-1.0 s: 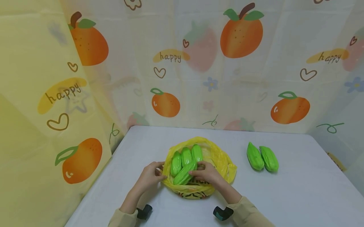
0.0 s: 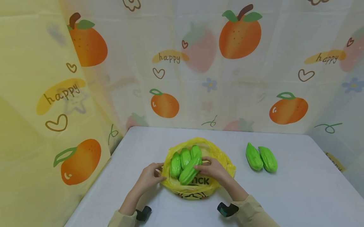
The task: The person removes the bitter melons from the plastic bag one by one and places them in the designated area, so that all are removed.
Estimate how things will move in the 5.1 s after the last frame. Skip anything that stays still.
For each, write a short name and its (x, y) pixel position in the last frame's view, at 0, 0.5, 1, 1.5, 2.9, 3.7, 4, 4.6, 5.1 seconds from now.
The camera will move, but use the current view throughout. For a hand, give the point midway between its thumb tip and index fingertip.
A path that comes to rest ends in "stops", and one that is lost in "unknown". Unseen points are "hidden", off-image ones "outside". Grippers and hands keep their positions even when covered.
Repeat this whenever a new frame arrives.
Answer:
green bitter melon: (190, 171) (195, 169) (199, 165) (204, 163) (223, 152) (233, 149) (237, 150) (249, 150) (257, 151)
right hand: (193, 162) (197, 159) (202, 157) (208, 154) (225, 145) (236, 142) (240, 141) (251, 142) (260, 142)

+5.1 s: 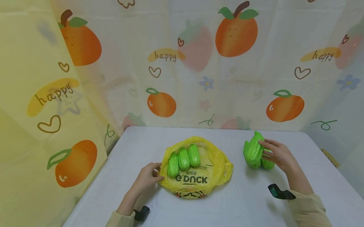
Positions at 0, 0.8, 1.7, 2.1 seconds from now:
green bitter melon: (255, 149) (265, 152) (276, 154) (282, 156)
right hand: (257, 140) (266, 143) (278, 145) (283, 147)

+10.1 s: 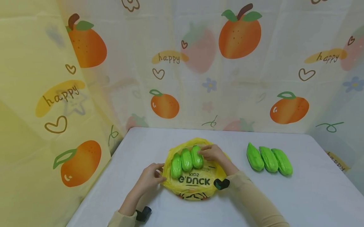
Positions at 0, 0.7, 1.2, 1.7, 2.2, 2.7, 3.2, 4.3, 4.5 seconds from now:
green bitter melon: (197, 157) (197, 157) (197, 157) (197, 158) (199, 157) (203, 156) (207, 155) (217, 152) (219, 151)
right hand: (196, 150) (194, 154) (194, 155) (194, 156) (197, 156) (202, 154) (206, 153) (217, 151) (219, 151)

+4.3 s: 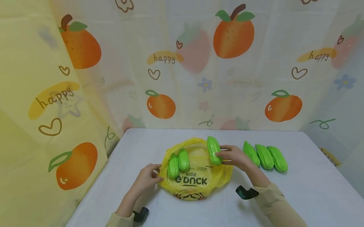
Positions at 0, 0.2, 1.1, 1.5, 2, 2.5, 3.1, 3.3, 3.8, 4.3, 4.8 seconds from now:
green bitter melon: (214, 151) (216, 150) (228, 152) (233, 155) (240, 161) (247, 167) (253, 174) (256, 178) (259, 181) stops
right hand: (213, 150) (215, 150) (227, 153) (233, 155) (241, 162) (248, 168) (255, 175) (257, 178) (260, 181) stops

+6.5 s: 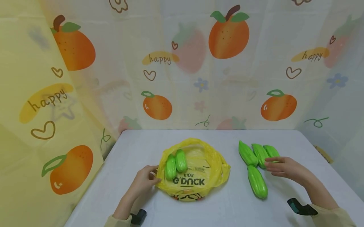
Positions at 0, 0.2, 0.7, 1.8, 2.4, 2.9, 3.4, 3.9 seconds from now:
right hand: (261, 163) (256, 158) (241, 151) (210, 146) (196, 146) (188, 150) (182, 156) (179, 159)

